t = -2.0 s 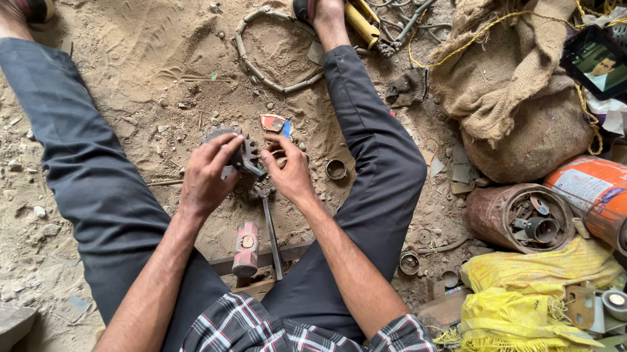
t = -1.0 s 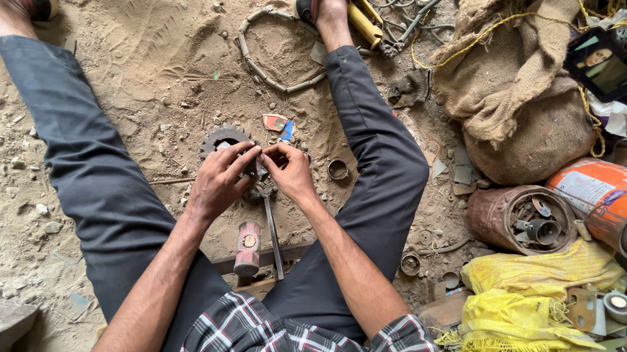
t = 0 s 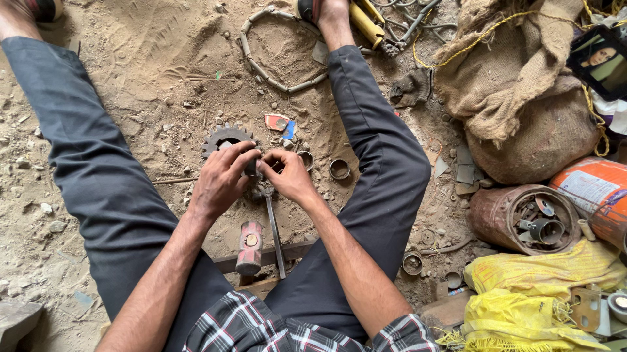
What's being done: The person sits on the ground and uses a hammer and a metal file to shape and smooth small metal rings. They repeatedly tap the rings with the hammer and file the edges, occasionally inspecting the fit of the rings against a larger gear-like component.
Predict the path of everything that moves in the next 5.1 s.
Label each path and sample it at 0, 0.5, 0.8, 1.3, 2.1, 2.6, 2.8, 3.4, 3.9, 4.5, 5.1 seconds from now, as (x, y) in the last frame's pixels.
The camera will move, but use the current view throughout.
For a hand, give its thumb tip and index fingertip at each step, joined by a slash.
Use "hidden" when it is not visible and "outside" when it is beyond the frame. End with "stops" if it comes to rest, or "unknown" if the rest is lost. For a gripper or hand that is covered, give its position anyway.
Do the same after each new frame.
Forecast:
small metal ring: (254, 165) (259, 165) (261, 167) (235, 160) (234, 157) (238, 157) (240, 160) (238, 162) (237, 154) (242, 162) (239, 161)
flat metal file: (258, 170) (258, 170) (258, 170) (258, 170) (247, 167) (253, 171) (254, 168) (253, 180) (257, 158) (250, 173) (250, 173)
left hand: (252, 177)/(255, 150) (255, 175)/(260, 150) (254, 178)/(265, 151) (242, 174)/(236, 144) (248, 166)/(222, 143) (251, 171)/(230, 145) (245, 176)/(231, 148) (237, 164)/(237, 147) (246, 170)/(231, 142) (250, 175)/(244, 146) (249, 178)/(239, 147)
right hand: (257, 164)/(261, 167) (263, 162)/(260, 160) (263, 161)/(263, 160) (258, 164)/(264, 160) (278, 160)/(273, 154) (274, 176)/(273, 166) (276, 173)/(267, 156) (268, 179)/(263, 165) (270, 163)/(267, 146) (270, 181)/(265, 165) (267, 180)/(260, 165)

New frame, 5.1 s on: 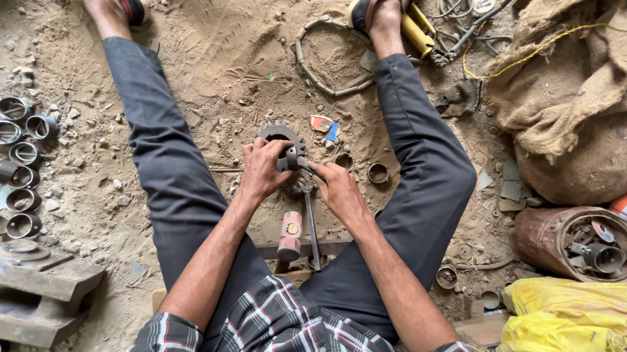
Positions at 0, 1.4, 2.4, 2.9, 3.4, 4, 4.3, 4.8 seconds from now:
small metal ring: (289, 157) (302, 169) (304, 172) (303, 172) (307, 173) (306, 174) (304, 170) (293, 158)
flat metal file: (306, 164) (317, 173) (321, 176) (325, 185) (323, 187) (321, 178) (318, 174) (321, 165)
left hand: (296, 174)/(290, 144) (309, 180)/(302, 154) (314, 184)/(304, 159) (309, 185)/(304, 162) (308, 182)/(301, 166) (311, 185)/(304, 161) (310, 181)/(302, 158) (304, 173)/(296, 146)
right hand: (314, 177)/(309, 162) (330, 187)/(320, 171) (333, 189)/(324, 172) (326, 189)/(324, 175) (326, 191)/(322, 176) (328, 188)/(323, 173) (328, 189)/(320, 173) (326, 170)/(325, 157)

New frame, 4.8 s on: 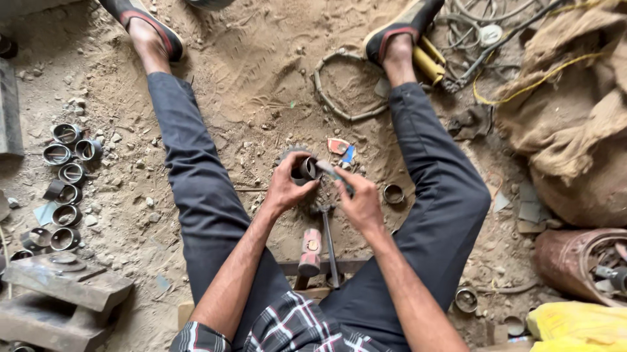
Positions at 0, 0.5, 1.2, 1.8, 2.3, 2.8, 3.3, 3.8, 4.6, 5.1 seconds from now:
small metal ring: (307, 168) (300, 160) (315, 165) (320, 174) (323, 174) (317, 168) (315, 167) (307, 159) (304, 158) (311, 161)
flat metal file: (333, 174) (346, 155) (333, 168) (337, 178) (339, 179) (335, 171) (333, 172) (340, 159) (337, 162) (336, 166)
left hand: (317, 183)/(310, 157) (311, 172)/(303, 147) (324, 180)/(314, 155) (327, 190)/(319, 163) (330, 189)/(321, 165) (328, 183)/(318, 158) (324, 185)/(316, 159) (313, 174)/(302, 150) (314, 169)/(299, 144) (321, 172)/(319, 155)
right hand: (337, 180)/(336, 168) (347, 165)/(349, 150) (341, 182)/(336, 165) (346, 191)/(336, 172) (348, 193)/(339, 176) (349, 188)/(338, 168) (344, 187)/(336, 170) (341, 168)/(340, 153) (339, 167)/(337, 152) (338, 170)/(335, 157)

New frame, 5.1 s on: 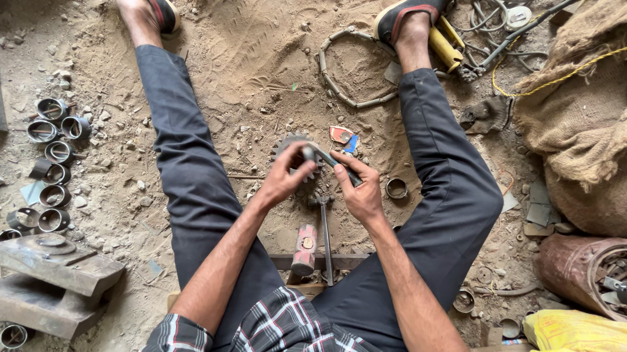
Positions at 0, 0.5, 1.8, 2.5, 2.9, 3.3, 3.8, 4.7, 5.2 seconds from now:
small metal ring: (306, 154) (283, 155) (291, 144) (298, 139) (306, 145) (309, 146) (318, 150) (320, 156) (321, 155)
flat metal file: (333, 162) (354, 153) (342, 154) (352, 156) (356, 161) (368, 158) (400, 150) stops
left hand: (316, 167)/(315, 148) (277, 146)/(284, 149) (284, 149)/(293, 126) (303, 146)/(297, 127) (312, 154)/(306, 133) (315, 156)/(309, 135) (319, 163)/(318, 140) (325, 169)/(323, 143) (326, 168)/(323, 140)
right hand: (335, 167)/(332, 153) (353, 158)/(352, 144) (352, 159)/(352, 147) (318, 182)/(321, 158) (321, 187)/(324, 160) (317, 182)/(325, 161) (326, 161)/(325, 161) (330, 164)/(329, 163) (332, 164)/(330, 161)

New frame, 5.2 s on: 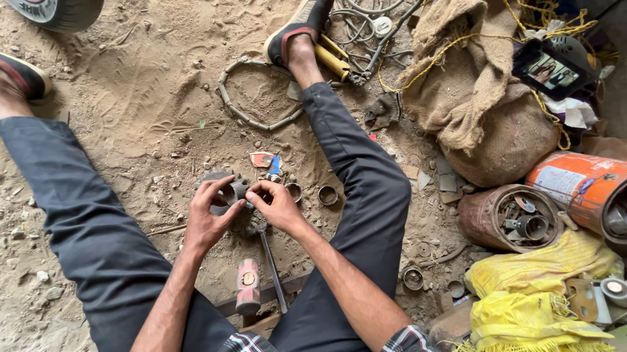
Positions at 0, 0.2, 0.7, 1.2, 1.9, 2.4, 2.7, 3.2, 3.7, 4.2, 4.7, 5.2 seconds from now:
small metal ring: (236, 192) (237, 192) (236, 191) (237, 190) (234, 185) (250, 191) (250, 194) (250, 197) stops
left hand: (244, 203)/(233, 177) (243, 204)/(233, 177) (242, 203)/(232, 177) (237, 201)/(235, 179) (235, 191)/(230, 171) (250, 202)/(248, 181) (249, 202)/(250, 183) (237, 192)/(248, 183) (246, 202)/(249, 196) (242, 199)/(244, 188) stops
right hand: (250, 196)/(248, 194) (249, 197)/(249, 195) (248, 196)/(250, 196) (244, 199)/(246, 198) (260, 189)/(263, 191) (259, 198)/(259, 190) (254, 202)/(259, 193) (259, 199)/(258, 190) (258, 194)/(256, 190) (259, 196)/(257, 196) (256, 194)/(256, 193) (255, 199)/(255, 197)

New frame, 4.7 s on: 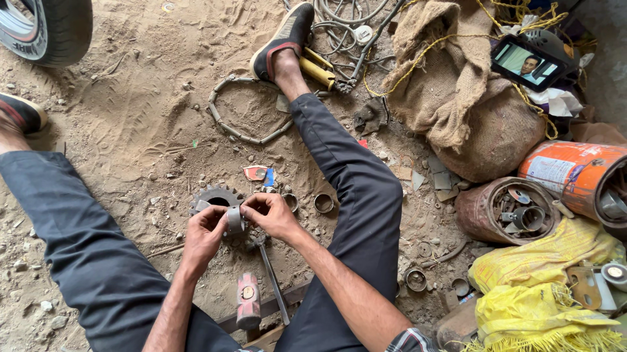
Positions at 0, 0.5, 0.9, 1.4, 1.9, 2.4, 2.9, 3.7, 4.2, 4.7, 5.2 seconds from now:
left hand: (229, 216)/(233, 212) (226, 214)/(230, 209) (231, 220)/(230, 207) (228, 217)/(230, 212) (228, 217)/(229, 207) (231, 219)/(231, 210) (230, 221)/(230, 213) (229, 220)/(230, 219) (227, 220)/(230, 219) (230, 222)/(231, 219) (231, 223)/(238, 223)

